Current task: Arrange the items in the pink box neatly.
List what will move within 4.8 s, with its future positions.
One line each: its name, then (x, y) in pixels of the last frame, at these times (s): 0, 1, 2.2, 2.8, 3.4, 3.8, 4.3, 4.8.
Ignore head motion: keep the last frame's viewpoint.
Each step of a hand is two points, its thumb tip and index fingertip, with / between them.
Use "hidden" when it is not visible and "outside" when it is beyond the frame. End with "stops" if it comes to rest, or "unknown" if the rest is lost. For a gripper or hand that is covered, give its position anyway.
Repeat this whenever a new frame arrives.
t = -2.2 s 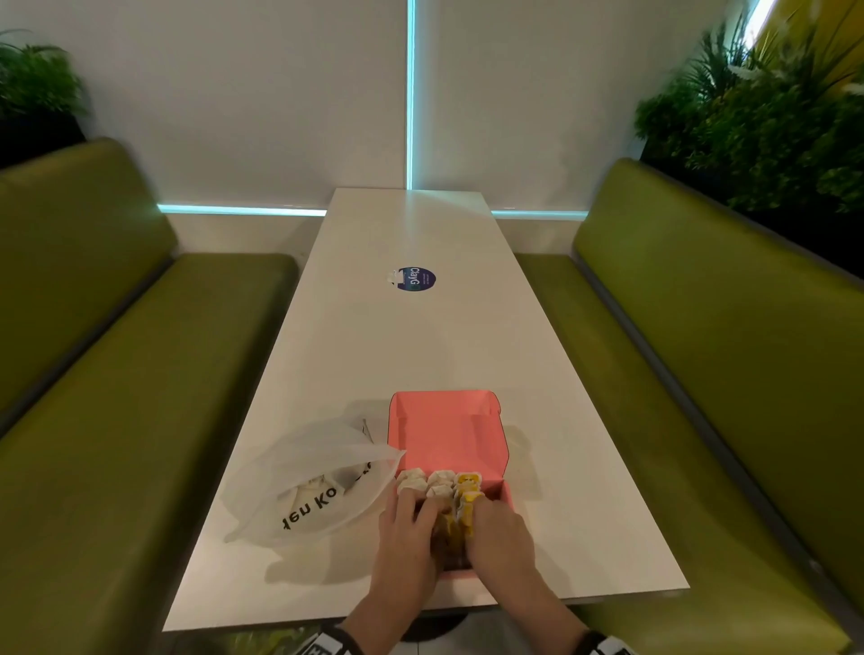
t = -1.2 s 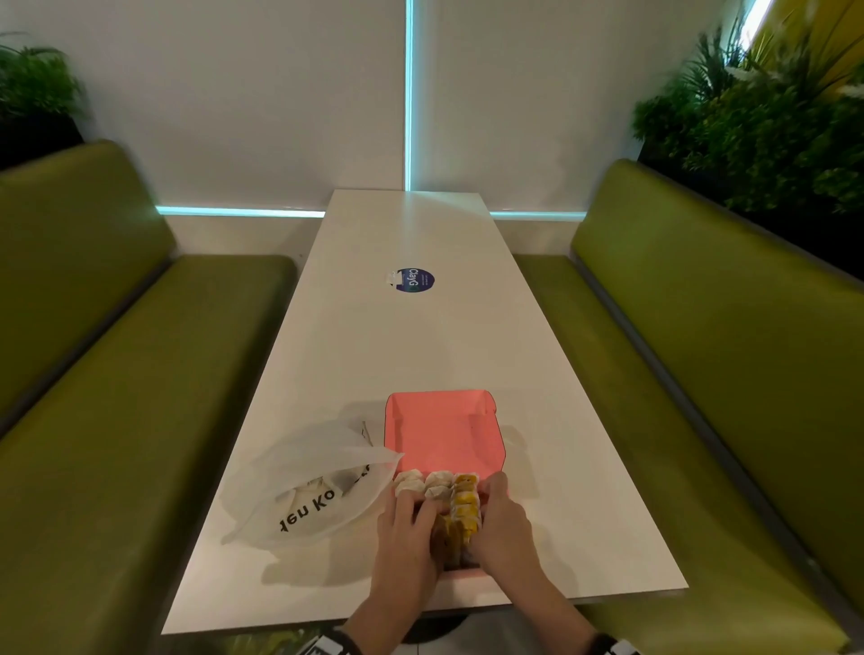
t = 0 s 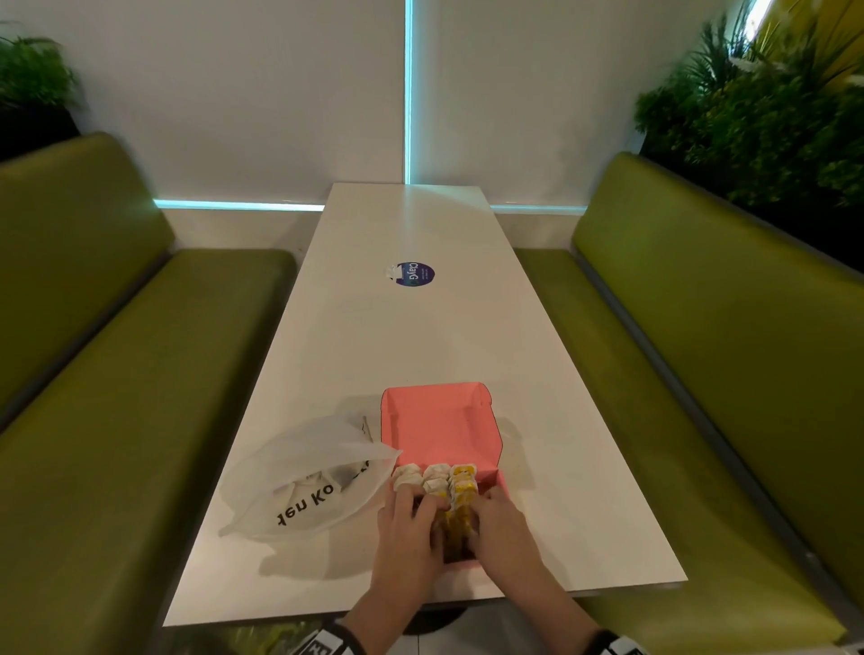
translucent white plastic bag: (309, 478) (314, 479) (308, 480) (293, 479) stops
bunch of tea bags: hidden hidden hidden (314, 475) (398, 415) (414, 398) (419, 467) (383, 475)
left hand: (435, 555)/(448, 506) (305, 501)/(306, 508) (262, 515)/(278, 447) (289, 508)/(289, 452) (308, 473)/(325, 460) (334, 388)/(385, 375) (413, 432)/(440, 432) (375, 423)/(396, 462)
right hand: (462, 510)/(460, 488) (364, 497)/(342, 499) (302, 482)/(305, 474) (317, 463)/(317, 464) (394, 418)/(380, 409) (409, 397)/(398, 394) (418, 455)/(413, 445) (457, 441)/(446, 432)

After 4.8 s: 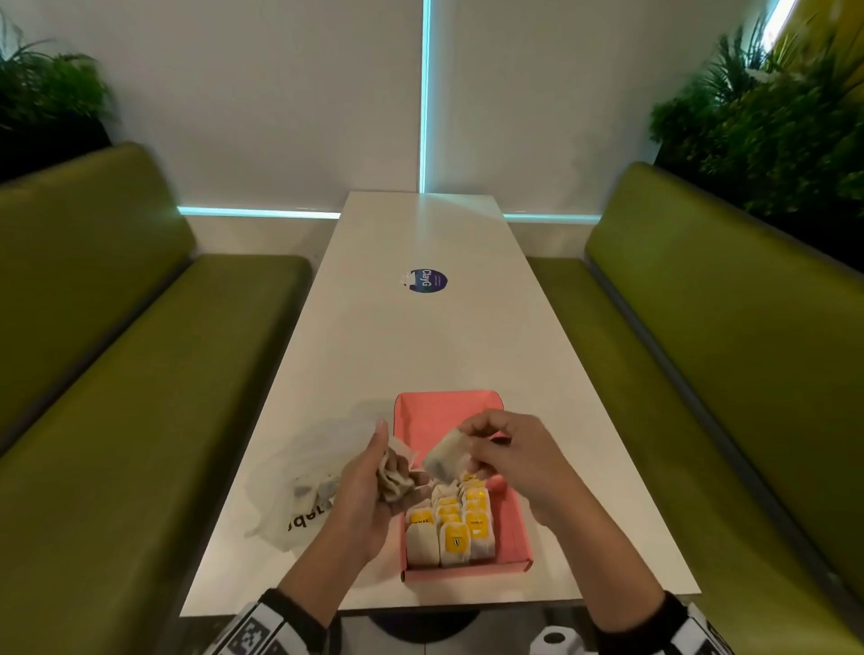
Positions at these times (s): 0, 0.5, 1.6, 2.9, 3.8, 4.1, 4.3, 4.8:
bunch of tea bags: (396, 474) (390, 470) (405, 459) stops
tea bag with yellow tag: (447, 455) (473, 437) (445, 454) (435, 463) (444, 462) (444, 451) (447, 445) (450, 456)
left hand: (388, 423)/(408, 461) (414, 447)/(414, 448) (439, 446)/(441, 458) (432, 456)/(432, 464) (430, 456)/(439, 445) (432, 450)/(439, 439) (431, 445)/(438, 435) (436, 451)/(443, 444)
right hand: (468, 442)/(458, 433) (484, 431)/(478, 429) (447, 460)/(449, 447) (466, 448)/(473, 448) (444, 482)/(441, 461) (446, 468)/(429, 446) (443, 457)/(432, 422) (440, 480)/(431, 460)

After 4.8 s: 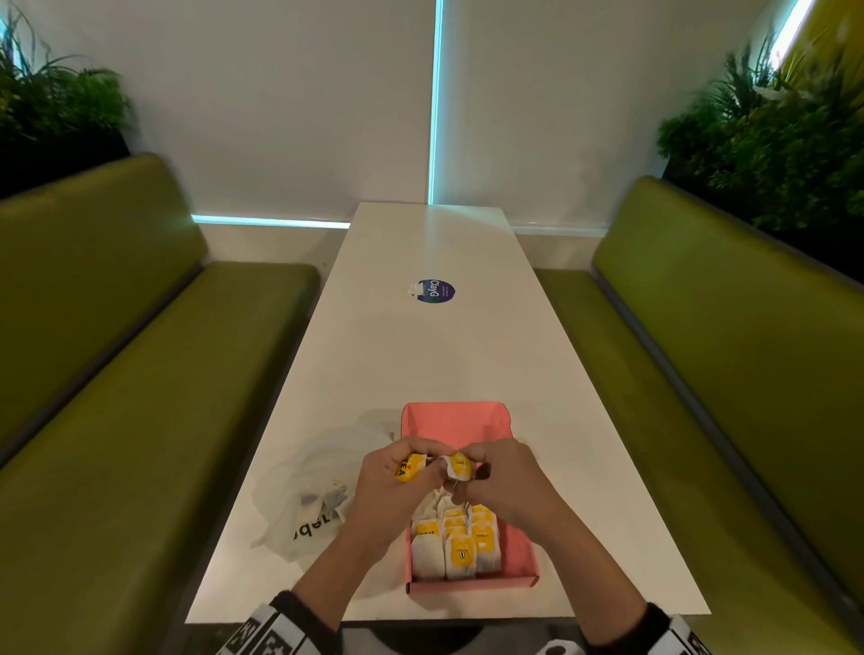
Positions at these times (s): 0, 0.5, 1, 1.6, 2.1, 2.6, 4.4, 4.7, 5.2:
bunch of tea bags: (410, 469) (408, 468) (409, 465) (426, 479) (411, 463) (419, 473) hidden hidden (435, 521)
tea bag with yellow tag: (458, 467) (456, 465) (455, 457) (470, 456) (453, 455) (456, 444) hidden hidden hidden
left hand: (444, 462)/(451, 455) (444, 456)/(447, 452) (440, 447)/(447, 450) (479, 484)/(461, 466) (442, 447)/(450, 457) (456, 459)/(461, 456) (471, 539)/(467, 512) (468, 538)/(470, 515) (451, 522)/(463, 517)
right hand: (447, 492)/(438, 471) (450, 495)/(444, 478) (451, 490)/(450, 451) (465, 445)/(473, 432) (455, 472)/(460, 465) (458, 457)/(464, 456) (505, 551)/(499, 540) (488, 555)/(492, 534) (493, 524)/(486, 513)

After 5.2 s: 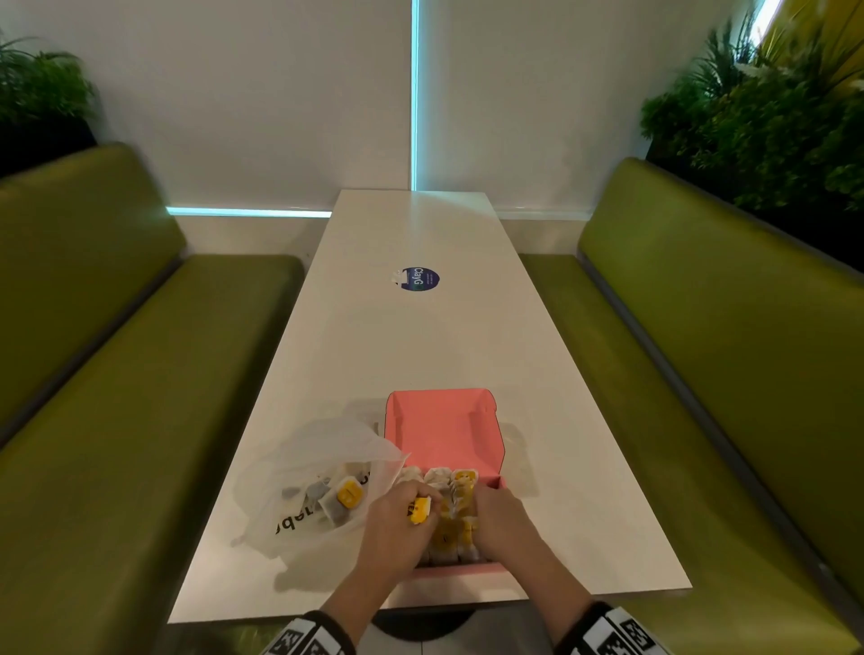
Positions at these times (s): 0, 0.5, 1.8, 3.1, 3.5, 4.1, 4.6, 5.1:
bunch of tea bags: (420, 509) (423, 521) (417, 484) (383, 474) (403, 486) stops
tea bag with yellow tag: hidden hidden (431, 474) (452, 494) (446, 503) (447, 490) (451, 485) (459, 475)
left hand: (436, 510)/(447, 504) (440, 516)/(444, 501) (445, 479)/(433, 459) (418, 465)/(420, 445) (442, 481)/(443, 458) (443, 483)/(439, 470) (436, 474)/(440, 475) (436, 478)/(435, 482)
right hand: (478, 510)/(472, 499) (470, 523)/(470, 511) (433, 472)/(441, 470) (456, 487)/(449, 471) (446, 496)/(441, 472) (452, 482)/(452, 480) (448, 477)/(452, 482) (460, 465)/(475, 478)

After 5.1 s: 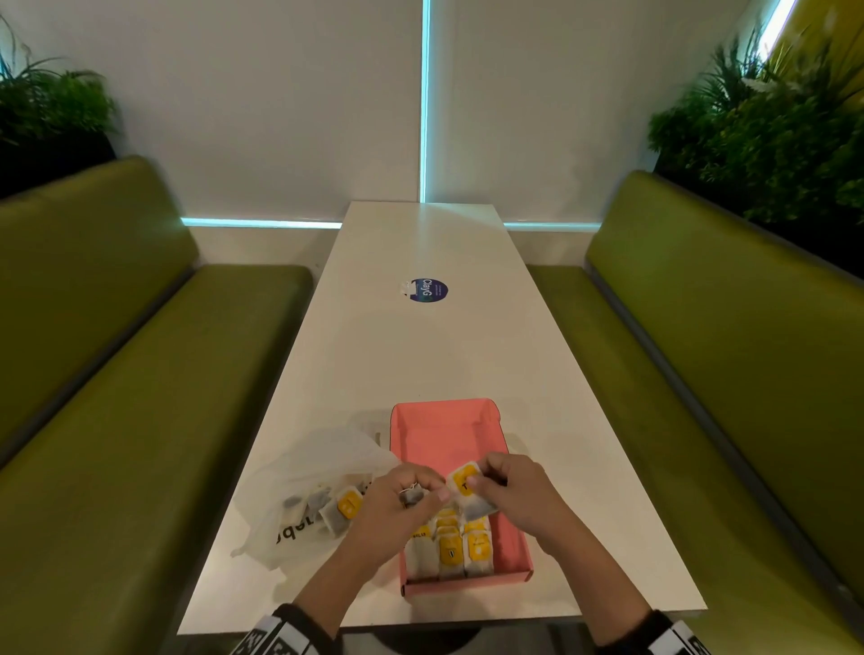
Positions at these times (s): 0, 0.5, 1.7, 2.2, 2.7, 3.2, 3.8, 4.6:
bunch of tea bags: (412, 496) (424, 512) (409, 502) (402, 491) (422, 499) hidden hidden hidden
tea bag with yellow tag: (470, 489) (466, 481) (463, 480) (464, 467) (469, 483) (505, 478) (488, 499) (493, 501)
left hand: (446, 492)/(446, 496) (459, 513)/(451, 520) (449, 494)/(449, 514) (434, 477)/(440, 468) (466, 494)/(465, 496) (483, 542)/(487, 518) (475, 539)/(476, 506) (474, 535)/(472, 504)
right hand: (470, 479)/(486, 493) (464, 482)/(465, 477) (460, 478)/(461, 476) (465, 473)/(471, 471) (461, 495)/(468, 472) (502, 480)/(500, 470) (501, 483)/(498, 493) (500, 491)/(491, 475)

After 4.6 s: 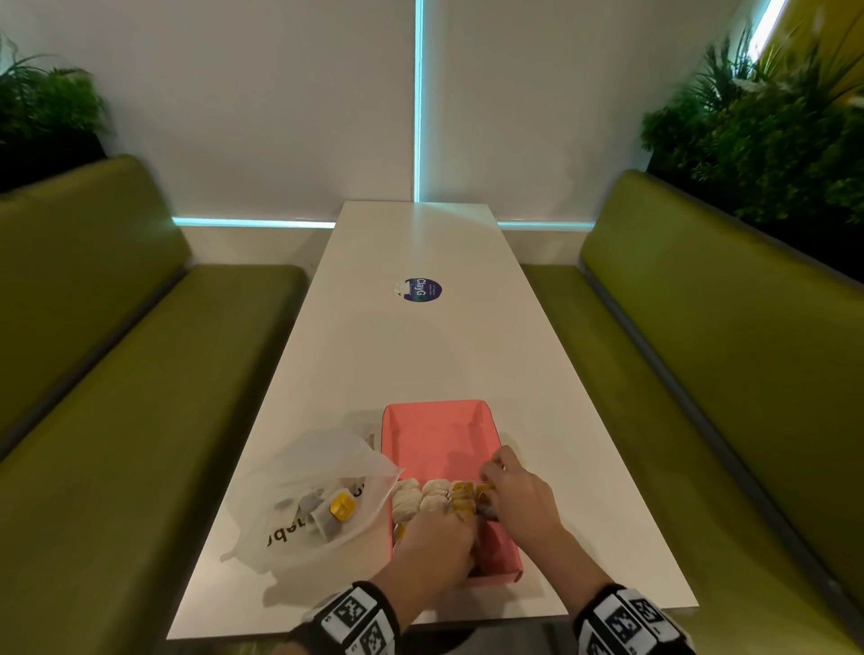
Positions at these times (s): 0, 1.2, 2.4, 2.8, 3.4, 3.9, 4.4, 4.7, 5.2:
tea bag with yellow tag: hidden hidden (444, 470) (454, 464) (473, 448) (447, 474) (448, 483) (438, 479) (443, 461)
left hand: (467, 535)/(464, 504) (439, 463)/(452, 485) (409, 464)/(422, 483) (452, 473)/(447, 461) (440, 470)/(444, 454) (457, 476)/(452, 446) (443, 470)/(444, 485) (435, 464)/(432, 482) (442, 458)/(441, 452)
right hand: (493, 491)/(484, 474) (489, 483)/(471, 461) (465, 453)/(468, 456) (463, 462)/(468, 450) (472, 447)/(486, 450) (449, 482)/(461, 477) (452, 475)/(457, 472) (456, 481)/(464, 486) (449, 464)/(439, 468)

